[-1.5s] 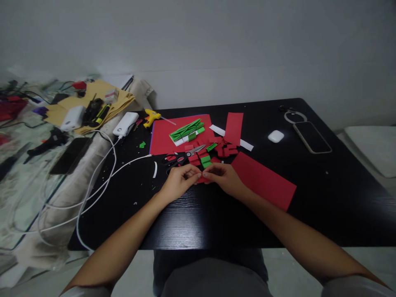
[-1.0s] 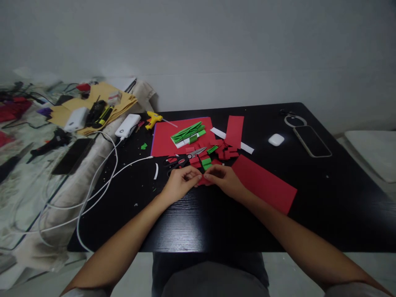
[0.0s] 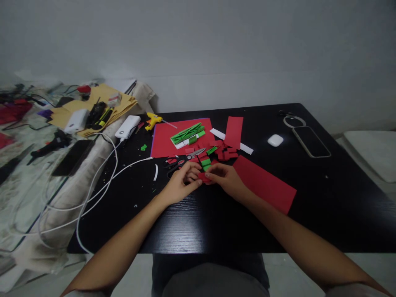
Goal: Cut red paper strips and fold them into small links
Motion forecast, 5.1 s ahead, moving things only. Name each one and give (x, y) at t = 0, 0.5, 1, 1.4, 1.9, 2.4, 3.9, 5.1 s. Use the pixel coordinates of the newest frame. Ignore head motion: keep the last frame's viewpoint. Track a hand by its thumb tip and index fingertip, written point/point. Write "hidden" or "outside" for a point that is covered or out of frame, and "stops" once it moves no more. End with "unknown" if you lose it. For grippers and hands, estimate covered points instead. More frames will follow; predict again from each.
left hand: (201, 181)/(201, 170) (202, 181)/(203, 178) (202, 178)/(202, 175) (201, 178)/(201, 178) (201, 177)/(202, 179) (202, 176)/(200, 186) (200, 175)/(196, 184) (203, 180)/(201, 174)
right hand: (205, 175)/(206, 173) (205, 176)/(204, 175) (204, 178)/(205, 171) (203, 178)/(203, 176) (201, 179)/(202, 179) (200, 181)/(203, 190) (202, 182)/(200, 176) (202, 179)/(205, 174)

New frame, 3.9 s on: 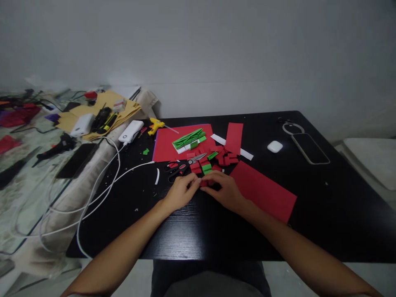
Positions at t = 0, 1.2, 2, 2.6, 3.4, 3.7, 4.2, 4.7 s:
left hand: (201, 180)/(197, 189) (204, 184)/(202, 179) (205, 182)/(202, 180) stops

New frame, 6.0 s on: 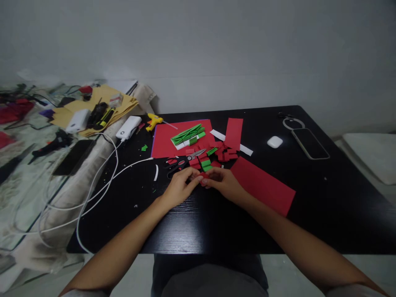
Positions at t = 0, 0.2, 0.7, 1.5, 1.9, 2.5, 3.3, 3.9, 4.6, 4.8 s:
left hand: (202, 177)/(201, 178) (202, 177)/(200, 176) (203, 178)/(202, 177) (201, 179)/(199, 180) (201, 178)/(199, 180) (202, 178)/(202, 179) (201, 176)/(200, 176) (200, 175)/(198, 177) (200, 174)/(199, 170) (199, 173)/(200, 172)

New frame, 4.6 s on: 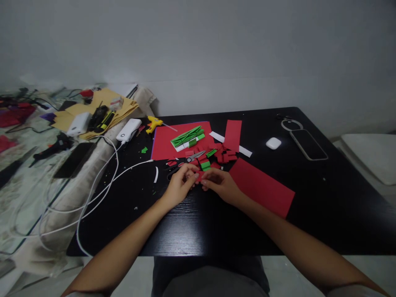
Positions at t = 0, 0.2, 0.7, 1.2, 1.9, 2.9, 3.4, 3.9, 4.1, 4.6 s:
small folded red paper strip: (200, 177) (201, 176) (202, 174) (202, 174) (202, 174) (201, 177) (204, 175) (211, 164) stops
left hand: (199, 175)/(198, 171) (198, 175)/(200, 173) (202, 178)/(202, 176) (202, 178)/(201, 173) (200, 179)/(200, 171) (200, 179)/(200, 171) (200, 178)/(199, 182) (200, 177)/(197, 185) (200, 178)/(195, 187) (186, 182)/(191, 190)
right hand: (201, 182)/(203, 179) (201, 184)/(201, 179) (204, 178)/(204, 175) (203, 178)/(204, 175) (204, 179)/(204, 171) (203, 179)/(204, 175) (202, 180)/(204, 175) (217, 164)/(218, 154) (219, 163)/(220, 155) (216, 166)/(218, 161)

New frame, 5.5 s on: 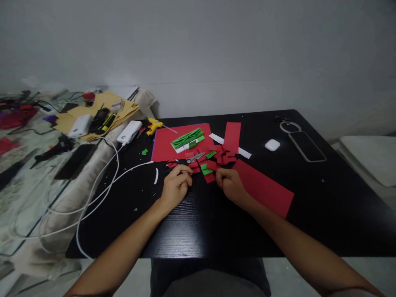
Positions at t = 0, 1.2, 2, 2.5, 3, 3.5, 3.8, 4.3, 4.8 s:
narrow red paper rectangle: (232, 137) (232, 137) (232, 137) (232, 137) (232, 137) (232, 137) (232, 137) (232, 136) (242, 132)
left hand: (183, 178)/(191, 186) (190, 179)/(193, 174) (194, 184)/(198, 181) (204, 190)/(192, 200) (200, 189)/(186, 202) (202, 188)/(187, 200) (202, 187)/(187, 200) (202, 186)/(188, 199) (200, 181)/(195, 194)
right hand: (223, 183)/(223, 186) (218, 181)/(213, 182) (217, 183)/(212, 184) (203, 188)/(203, 189) (205, 189)/(202, 190) (223, 161)/(220, 159) (222, 160)/(223, 153) (221, 160)/(226, 148) (240, 155)/(254, 135)

